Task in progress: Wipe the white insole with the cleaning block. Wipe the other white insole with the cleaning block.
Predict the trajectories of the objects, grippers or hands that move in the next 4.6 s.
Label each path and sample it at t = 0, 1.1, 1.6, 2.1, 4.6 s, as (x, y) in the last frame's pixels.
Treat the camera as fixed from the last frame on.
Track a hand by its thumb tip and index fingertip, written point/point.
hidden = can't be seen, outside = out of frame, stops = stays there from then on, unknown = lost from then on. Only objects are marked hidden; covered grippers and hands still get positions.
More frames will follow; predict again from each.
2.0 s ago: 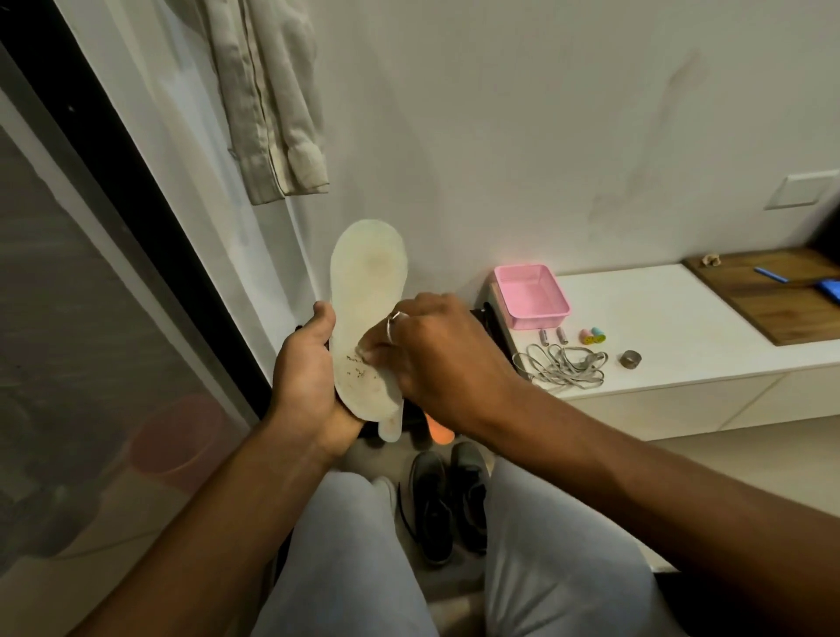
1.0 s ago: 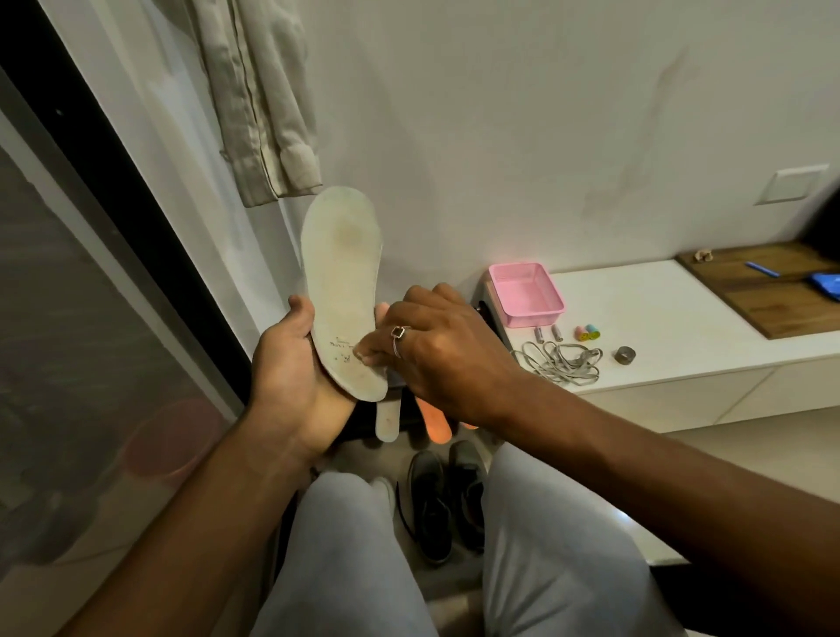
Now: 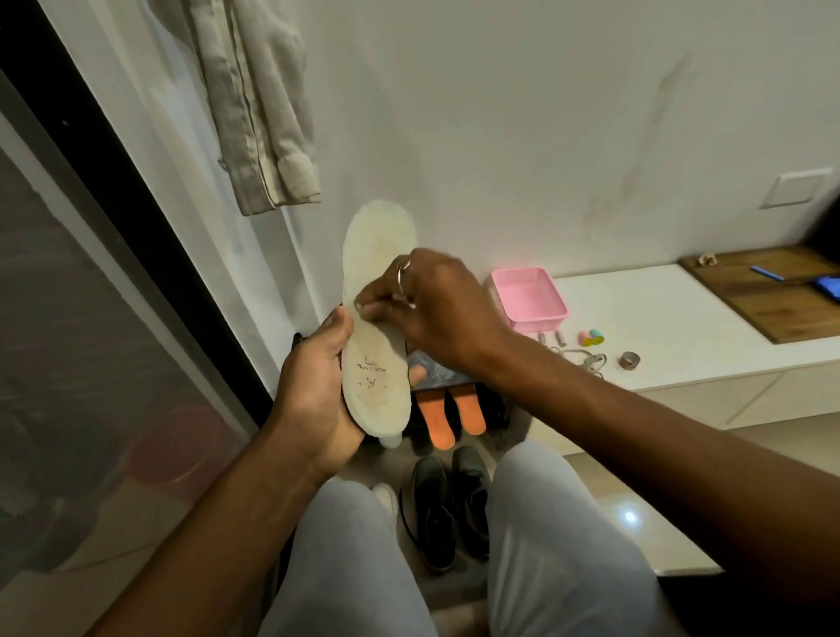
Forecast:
white insole with dark print: (373, 326) (375, 374) (380, 371) (369, 387) (352, 414)
small off-white cleaning block: (358, 307) (356, 332) (367, 315) (361, 347) (402, 348)
left hand: (342, 308)/(390, 301) (346, 300)/(419, 320) (349, 299)/(426, 318) (351, 317)/(395, 323) (392, 430)/(385, 434)
right hand: (371, 306)/(367, 297) (369, 333)/(364, 328) (378, 316)/(372, 311) (367, 341)/(361, 334) (403, 340)/(400, 337)

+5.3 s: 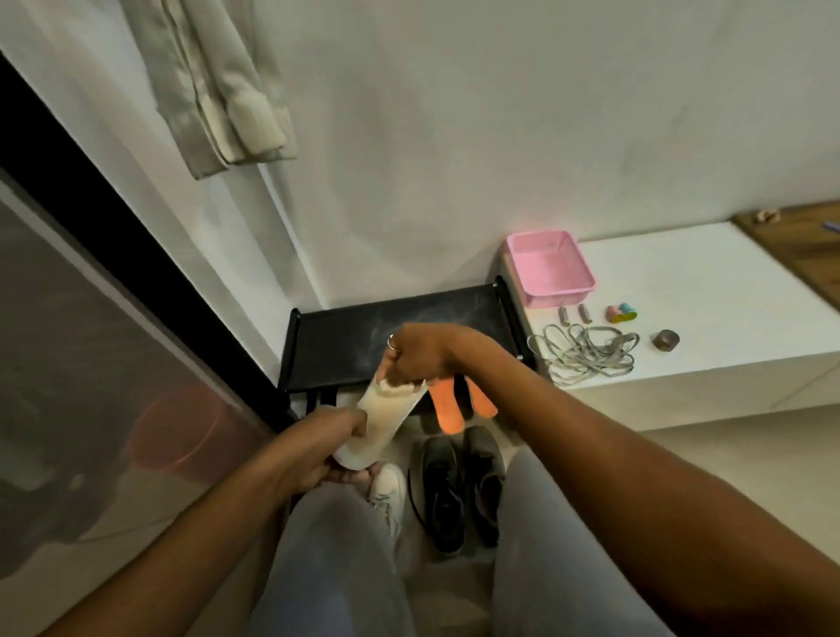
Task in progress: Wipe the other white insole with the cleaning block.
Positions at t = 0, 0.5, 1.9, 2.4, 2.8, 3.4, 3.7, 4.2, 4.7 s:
white insole with red logo: (381, 418) (339, 339) (227, 444) (264, 449) (293, 447) (279, 418) (277, 427) (264, 436) (285, 458)
small off-white cleaning block: (396, 386) (335, 389) outside (263, 529) (308, 494) (299, 617) (258, 620) (253, 636) (307, 517)
left hand: (362, 431)/(373, 432) (284, 369)/(385, 348) (140, 439)/(343, 416) (186, 451)/(364, 473) (204, 459)/(388, 470) (175, 446)/(360, 403) (167, 455)/(356, 408) (165, 459)/(364, 419) (208, 481)/(397, 475)
right hand: (393, 376)/(388, 379) (357, 384)/(327, 363) outside (274, 542)/(263, 487) (315, 506)/(312, 463) (290, 636)/(283, 557) (254, 636)/(252, 573) outside/(244, 572) (291, 541)/(303, 473)

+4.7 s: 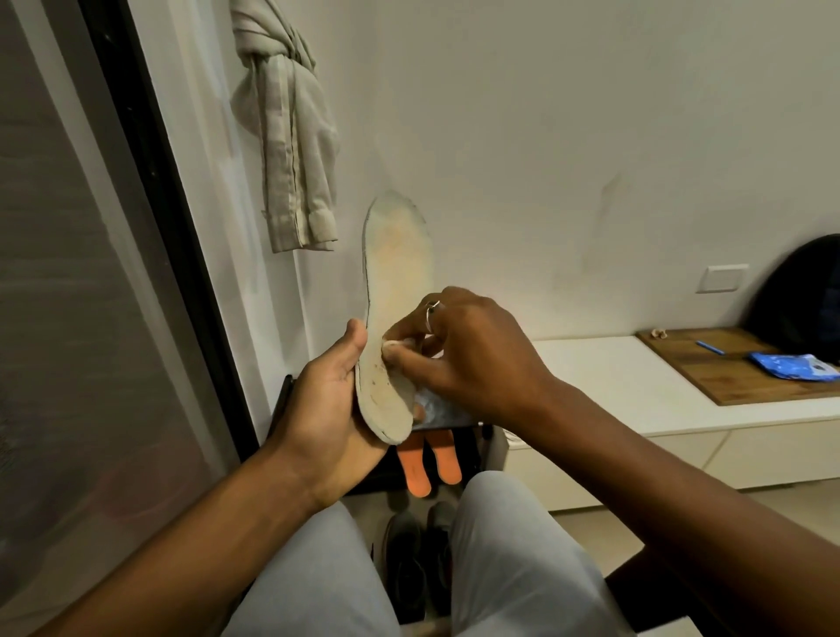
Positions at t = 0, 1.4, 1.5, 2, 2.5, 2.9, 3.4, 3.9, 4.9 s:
white insole with red logo: (391, 314) (391, 322) (385, 321) (390, 326) (394, 326) (391, 325) (389, 323) (390, 328) (390, 332)
small off-white cleaning block: (390, 348) (381, 359) (377, 382) (386, 389) (392, 385) (386, 390) (381, 397) (383, 397) (389, 369)
right hand: (387, 349)/(387, 336) (382, 361)/(378, 349) (378, 381)/(373, 367) (386, 387)/(385, 378) (389, 381)/(394, 374) (385, 389)/(387, 377) (383, 395)/(384, 382) (385, 393)/(387, 378) (389, 372)/(390, 362)

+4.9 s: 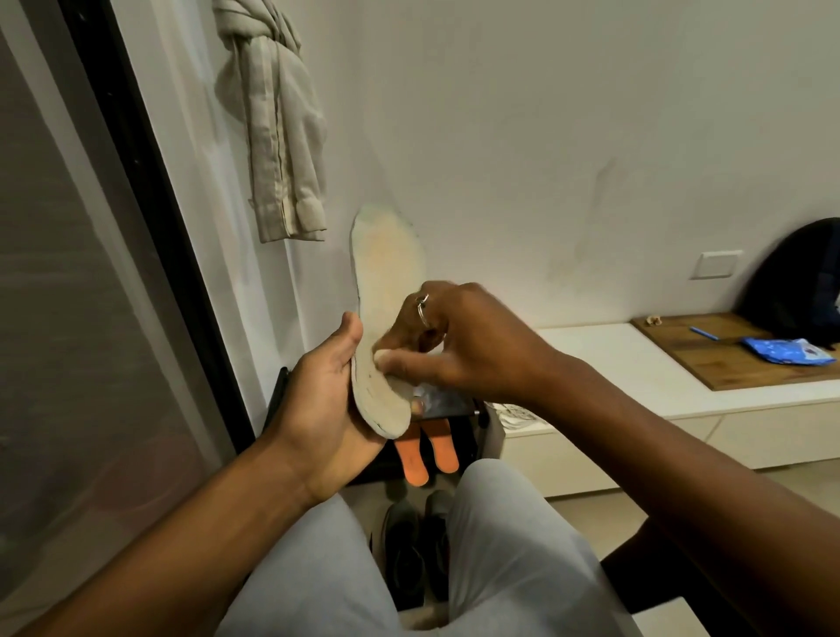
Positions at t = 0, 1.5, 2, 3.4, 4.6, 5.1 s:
white insole with red logo: (382, 319) (398, 377) (398, 372) (409, 383) (401, 393) (382, 399)
small off-white cleaning block: (382, 357) (395, 346) (395, 332) (414, 325) (398, 356) (381, 387)
left hand: (359, 311)/(430, 309) (369, 323)/(441, 340) (370, 317)/(445, 342) (384, 323)/(467, 376) (374, 322)/(448, 341) (362, 324)/(418, 339)
right hand: (381, 359)/(382, 350) (395, 344)/(401, 338) (395, 331)/(400, 325) (418, 321)/(425, 320) (407, 349)/(399, 342) (385, 379)/(369, 373)

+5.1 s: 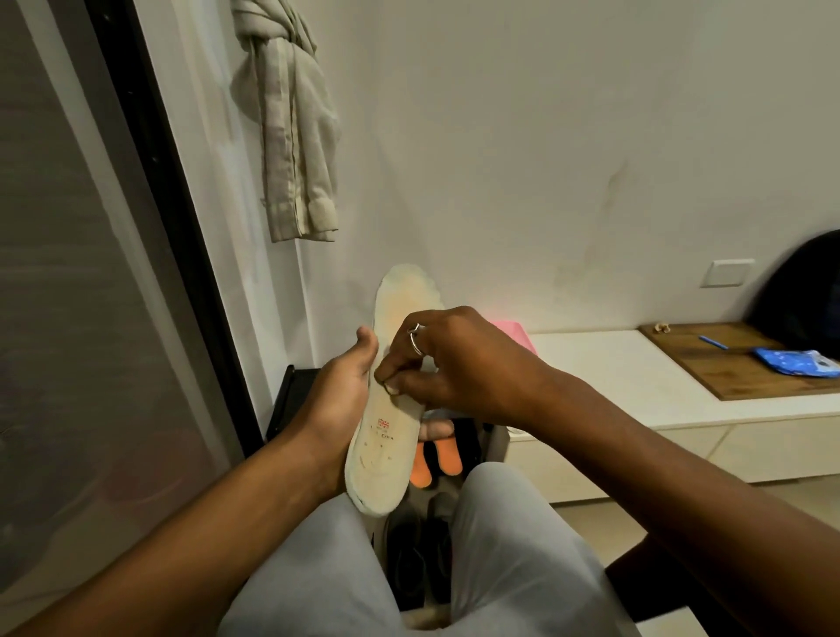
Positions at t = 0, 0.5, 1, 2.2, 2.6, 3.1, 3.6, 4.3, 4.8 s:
white insole with red logo: (391, 398) (388, 398) (388, 404) (388, 427) (389, 426) (388, 425) (390, 428) (398, 434) (401, 434)
small off-white cleaning block: (390, 386) (384, 376) (380, 392) (379, 392) (387, 365) (384, 368) (389, 374) (417, 309) (422, 310)
left hand: (373, 323)/(428, 340) (377, 317)/(435, 342) (376, 318)/(434, 337) (372, 312)/(436, 340) (377, 310)/(449, 347) (373, 306)/(441, 341) (381, 311)/(452, 351) (392, 321)/(464, 369) (393, 316)/(473, 366)
right hand: (394, 378)/(379, 372) (390, 373)/(381, 363) (387, 389)/(378, 379) (383, 383)/(375, 378) (392, 355)/(384, 351) (384, 365)/(389, 361) (391, 369)/(399, 372) (420, 303)/(430, 310) (428, 301)/(437, 307)

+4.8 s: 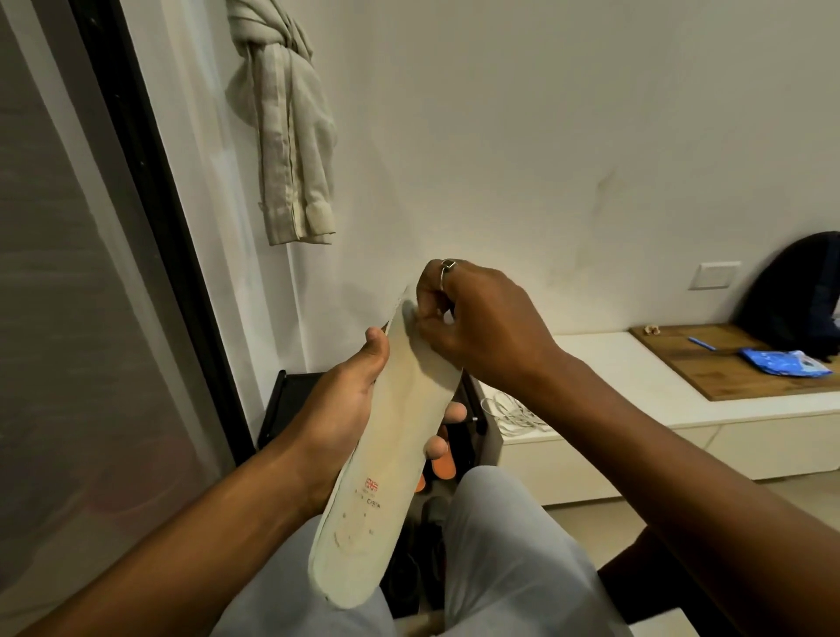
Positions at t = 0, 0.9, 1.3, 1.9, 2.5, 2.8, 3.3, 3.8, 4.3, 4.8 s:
white insole with red logo: (394, 440) (400, 449) (391, 447) (396, 446) (393, 441) (385, 436) (398, 445) (399, 439) (392, 430) (387, 418)
small off-white cleaning block: (415, 315) (425, 318) (407, 348) (419, 311) (413, 304) (381, 356) (415, 318) (410, 322) (405, 308) (401, 300)
left hand: (385, 322)/(466, 371) (395, 330)/(471, 377) (385, 327)/(460, 369) (389, 326)/(466, 382) (387, 322)/(465, 366) (371, 314)/(438, 350) (387, 329)/(456, 370) (384, 325)/(454, 367) (370, 313)/(442, 349) (360, 307)/(431, 336)
right hand: (420, 306)/(429, 312) (431, 314)/(444, 314) (410, 343)/(433, 333) (421, 312)/(443, 314) (419, 300)/(414, 293) (387, 355)/(377, 346) (428, 322)/(413, 317) (421, 326)/(408, 325) (418, 309)/(404, 311) (417, 299)/(400, 301)

